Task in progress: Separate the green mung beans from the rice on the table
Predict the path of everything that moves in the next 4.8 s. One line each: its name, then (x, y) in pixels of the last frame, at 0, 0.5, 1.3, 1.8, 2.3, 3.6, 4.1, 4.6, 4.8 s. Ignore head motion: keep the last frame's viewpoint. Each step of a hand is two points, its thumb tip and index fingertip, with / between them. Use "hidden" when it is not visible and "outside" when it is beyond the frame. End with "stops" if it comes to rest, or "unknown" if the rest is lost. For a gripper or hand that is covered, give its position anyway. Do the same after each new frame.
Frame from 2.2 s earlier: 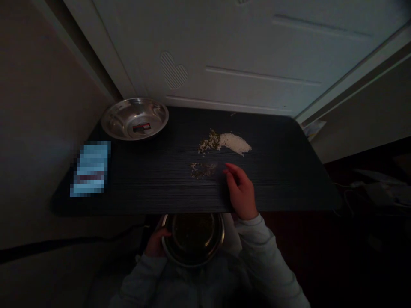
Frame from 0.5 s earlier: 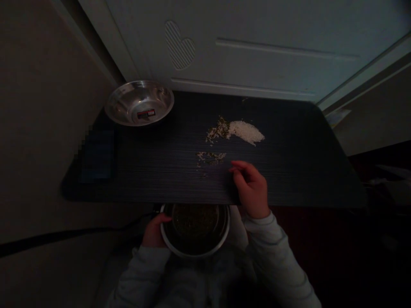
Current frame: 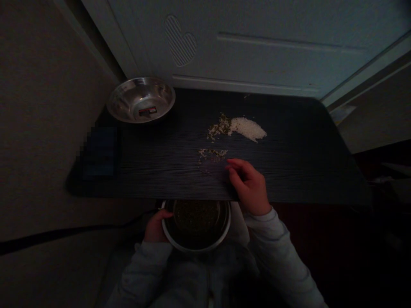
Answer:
steel bowl with green mung beans: (196, 222) (195, 223) (196, 225) (202, 241) (208, 262) hidden hidden (222, 184) (214, 192)
small clear plastic ruler: (215, 169) (199, 171) (201, 175) (241, 219) hidden hidden hidden hidden hidden
left hand: (173, 213)/(174, 210) (171, 211)/(174, 205) (173, 216)/(176, 209) (182, 231)/(183, 231) (181, 237)/(188, 219) (108, 158)/(109, 153) unknown
right hand: (231, 172)/(226, 162) (214, 176)/(207, 167) (217, 183)/(212, 171) (245, 227)/(243, 230) (239, 237)/(241, 234) unknown

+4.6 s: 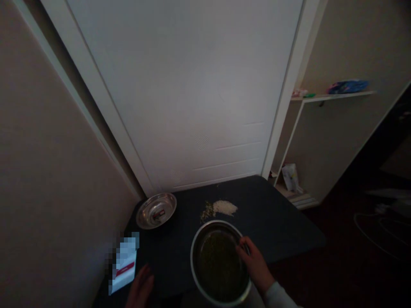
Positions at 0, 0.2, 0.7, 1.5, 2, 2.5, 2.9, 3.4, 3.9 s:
steel bowl with green mung beans: (220, 262) (216, 271) outside outside outside outside stops
small clear plastic ruler: hidden hidden hidden (237, 268) (218, 236) (215, 236) (213, 238) (212, 241) (209, 250)
right hand: (235, 246)/(240, 251) (232, 251)/(237, 256) (234, 303)/(238, 307) (246, 265)/(249, 265) (229, 234)/(231, 232) (223, 234)/(223, 229) (222, 237)/(222, 232) (220, 241)/(219, 238) (218, 246)/(217, 243)

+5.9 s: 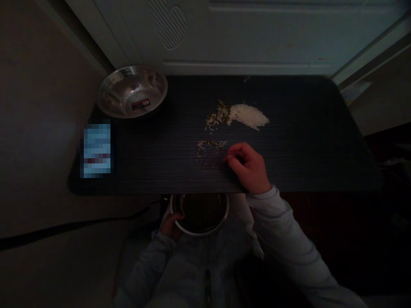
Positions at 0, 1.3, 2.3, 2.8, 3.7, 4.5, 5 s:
small clear plastic ruler: (213, 160) (213, 154) (210, 157) (207, 158) (205, 170) (230, 160) (229, 162)
right hand: (228, 158)/(229, 156) (228, 158)/(228, 154) (224, 158)/(222, 154) (219, 162)/(218, 157) (217, 174)/(217, 170) (242, 161)/(241, 158) (240, 163)/(239, 161)

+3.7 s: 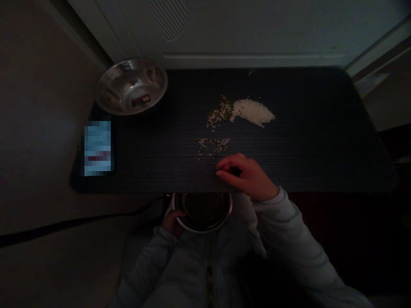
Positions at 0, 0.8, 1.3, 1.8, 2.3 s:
small clear plastic ruler: (207, 169) (232, 159) (231, 161) (235, 159) (231, 167)
right hand: (219, 173)/(219, 169) (245, 159)/(244, 156) (243, 162)/(242, 159) (246, 161)/(246, 159) (242, 169)/(244, 171)

